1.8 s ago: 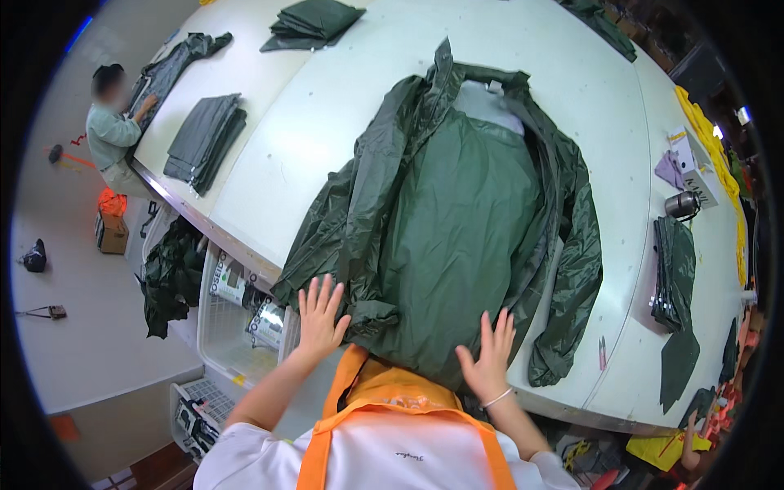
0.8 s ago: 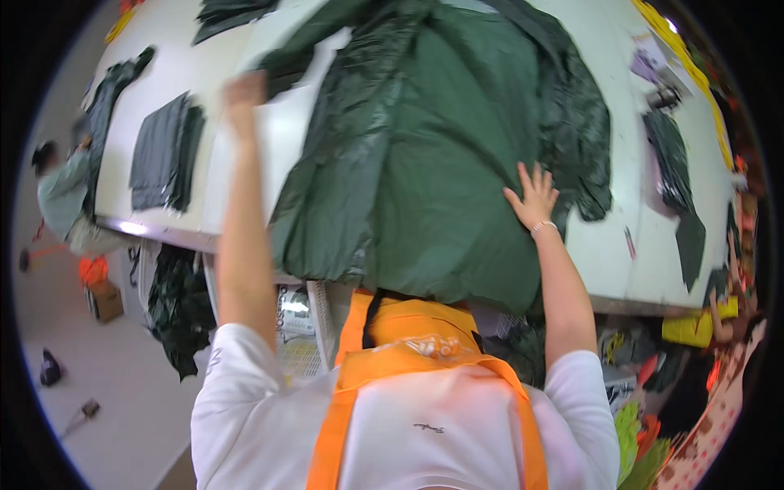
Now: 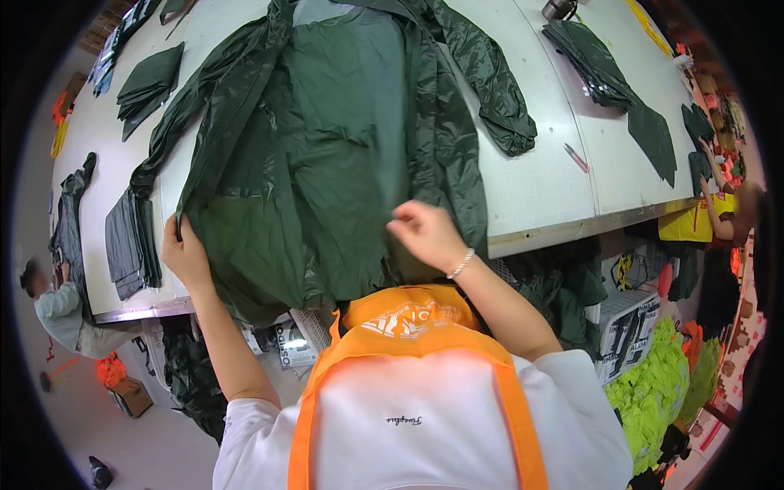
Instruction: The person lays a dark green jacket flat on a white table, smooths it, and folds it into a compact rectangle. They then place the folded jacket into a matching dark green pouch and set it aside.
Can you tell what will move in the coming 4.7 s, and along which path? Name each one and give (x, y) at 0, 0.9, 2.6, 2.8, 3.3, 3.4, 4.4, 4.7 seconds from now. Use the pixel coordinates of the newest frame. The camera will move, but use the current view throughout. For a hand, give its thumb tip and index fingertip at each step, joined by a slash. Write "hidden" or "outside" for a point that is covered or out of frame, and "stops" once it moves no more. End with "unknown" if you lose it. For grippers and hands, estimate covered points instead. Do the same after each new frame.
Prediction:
dark green jacket: (343, 141) (361, 154) (363, 145) (364, 147) (365, 143) (364, 143) (373, 148) (371, 154)
left hand: (185, 214)/(187, 213) (253, 226)/(253, 226) (368, 229)/(369, 229) (379, 217)/(386, 216) (404, 224)/(405, 223) (405, 227)/(404, 227) (399, 232)/(402, 232) (397, 237)/(402, 240)
right hand: (394, 227)/(398, 220) (614, 151)/(604, 147) (427, 197)/(432, 196) (402, 212)/(406, 215) (409, 189)/(413, 195) (408, 187)/(411, 193) (426, 245)/(424, 247) (418, 242)/(417, 241)

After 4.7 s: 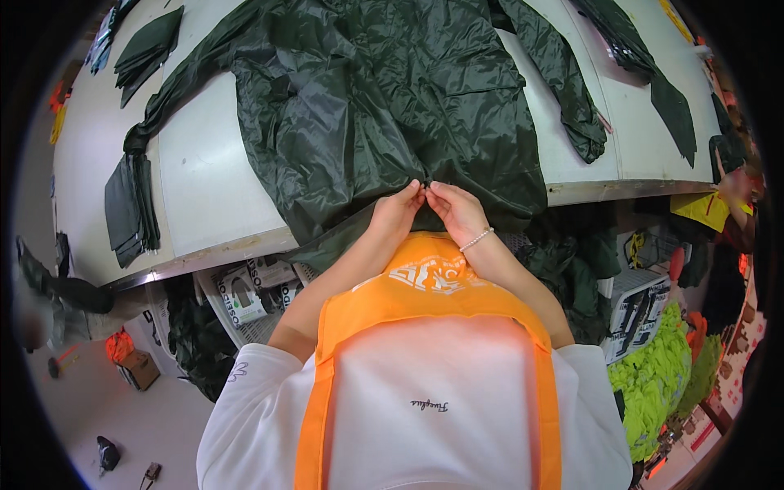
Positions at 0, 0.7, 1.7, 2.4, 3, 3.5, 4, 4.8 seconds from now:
dark green jacket: (386, 92) (384, 94) (368, 111) (370, 87) (357, 68) (370, 82) (367, 77) (376, 86)
left hand: (413, 181)/(419, 184) (416, 186)/(419, 192) (418, 296)/(414, 311) (347, 22)/(331, 31) (350, 12)/(348, 22) (359, 56)/(345, 69) (358, 59)/(352, 73) (308, 161)/(285, 135)
right hand: (436, 186)/(435, 185) (433, 186)/(430, 184) outside (360, 17)/(363, 15) (356, 21)/(356, 21) (379, 74)/(385, 71) (360, 76)/(368, 76) (461, 137)/(477, 109)

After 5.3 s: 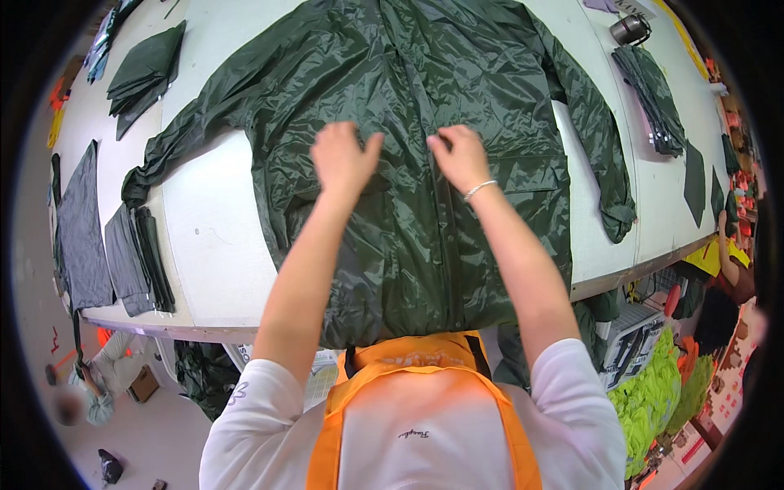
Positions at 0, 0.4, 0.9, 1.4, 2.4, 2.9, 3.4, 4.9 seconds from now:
dark green jacket: (410, 135) (404, 125) (407, 139) (417, 153) (409, 157) (411, 158) (415, 157) (415, 139)
left hand: (374, 137)/(349, 130) (407, 128)/(404, 143) (419, 176)/(406, 164) (432, 224)/(425, 244) (422, 224)/(418, 241) (420, 245)/(417, 241) (364, 259)/(348, 229) (415, 312)/(407, 320)
right hand: (438, 136)/(446, 130) (411, 144)/(418, 142) (426, 177)/(432, 177) (433, 244)/(437, 239) (428, 243)/(432, 238) (425, 238)/(430, 235) (484, 226)/(501, 198) (629, 216)/(632, 203)

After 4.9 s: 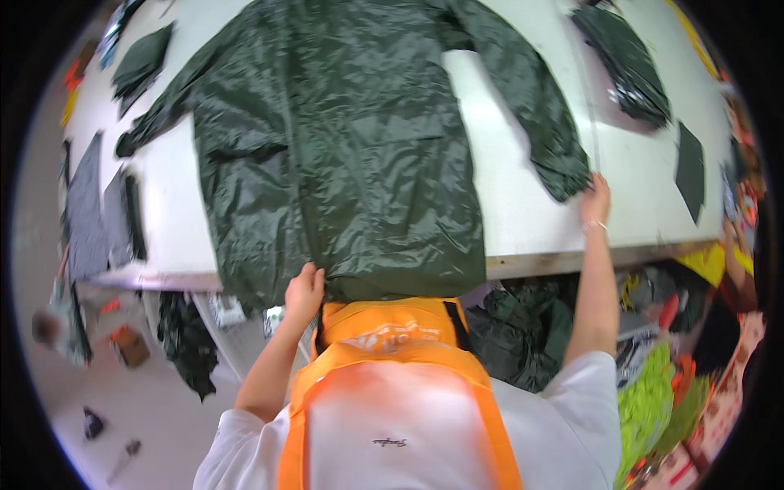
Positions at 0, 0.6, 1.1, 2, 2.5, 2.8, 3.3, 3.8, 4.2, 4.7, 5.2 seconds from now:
dark green jacket: (325, 110) (315, 110) (320, 112) (310, 112) (309, 114) (311, 114) (289, 123) (289, 130) (297, 131) (294, 130) (279, 134)
red-handled thread snips: (590, 181) (487, 176) (353, 126) (334, 109) (344, 115) (347, 115) (250, 148) (252, 181) (261, 174) (250, 145) (241, 172)
left hand: (321, 271)/(315, 279) (359, 145)/(361, 135) (371, 133)/(374, 129) (374, 130)/(378, 128) (374, 131)/(378, 128) (374, 132)/(378, 129) (249, 173)/(234, 143) (257, 170)/(252, 161) (275, 146)/(272, 144) (271, 144)/(267, 140) (271, 290)/(261, 296)
right hand: (593, 190)/(596, 175) (497, 157)/(501, 155) (387, 146)/(394, 135) (388, 140)/(393, 129) (391, 143)/(395, 133) (393, 141)/(395, 133) (293, 159)/(296, 141) (302, 181)/(295, 178) (298, 179)/(295, 175) (296, 157)/(302, 146) (291, 178)/(287, 162)

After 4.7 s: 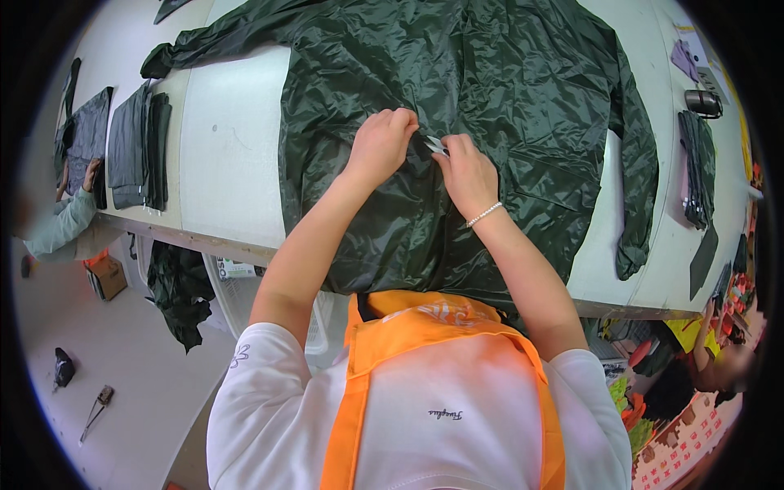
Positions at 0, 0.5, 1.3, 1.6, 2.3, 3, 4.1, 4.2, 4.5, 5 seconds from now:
dark green jacket: (451, 129) (441, 129) (448, 118) (450, 121) (468, 123) (492, 125) (440, 122) (440, 122) (428, 102) (396, 92)
red-handled thread snips: (437, 147) (415, 174) (445, 96) (530, 172) (571, 185) (581, 142) (254, 181) (238, 166) (222, 169) (185, 176)
left hand: (411, 128)/(408, 122) (356, 292)/(337, 294) (343, 164)/(304, 109) (340, 158)/(307, 107) (489, 199)/(495, 171) (553, 214)/(562, 181) (268, 182)/(251, 164) (248, 164)/(232, 150) (170, 65)/(142, 78) (195, 161)/(185, 155)
right hand: (436, 156)/(447, 147) (420, 177)/(422, 157) (431, 107)/(438, 116) (520, 173)/(524, 154) (576, 187)/(577, 181) (568, 150)/(571, 157) (382, 178)/(377, 151) (386, 181)/(378, 156) (396, 188)/(383, 159) (357, 157)/(355, 146)

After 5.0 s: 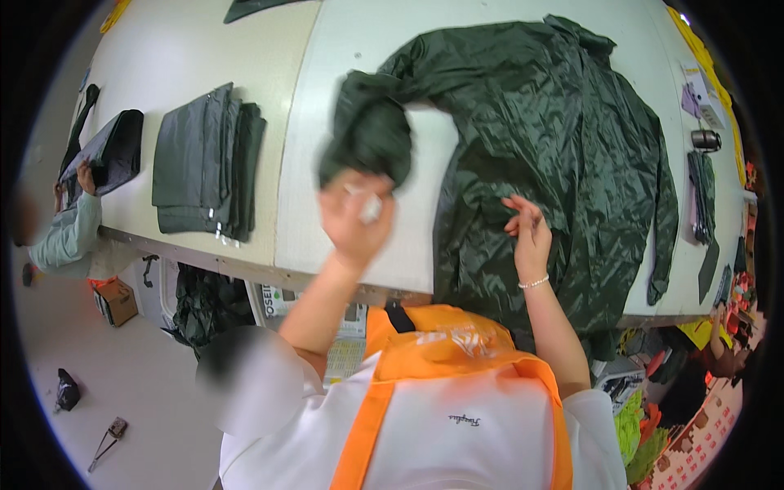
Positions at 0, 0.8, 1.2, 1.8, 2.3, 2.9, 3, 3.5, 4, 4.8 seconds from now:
dark green jacket: (557, 165) (567, 203) (570, 192) (574, 197) (575, 198) (576, 199) (577, 200) (574, 195) (578, 198) (577, 201)
red-handled thread snips: (370, 208) (545, 257) (541, 256) (536, 253) (542, 256) (549, 258) (544, 263) (547, 271) (529, 285) (527, 301)
left hand: (378, 192)/(383, 184) (408, 275)/(422, 263) (462, 311)/(472, 274) (470, 290)/(466, 267) (491, 299)/(492, 290) (467, 290)/(462, 276) (465, 285)/(465, 275) (477, 284)/(482, 289) (494, 298)/(489, 296) (489, 301)/(490, 288)
right hand: (520, 211)/(510, 200) (526, 254)/(514, 266) (511, 236)/(504, 233) (517, 260)/(510, 254) (502, 306)/(500, 282) (528, 263)/(521, 267) (526, 266)/(518, 271) (527, 272)/(528, 262) (509, 289)/(511, 284) (521, 308)/(526, 295)

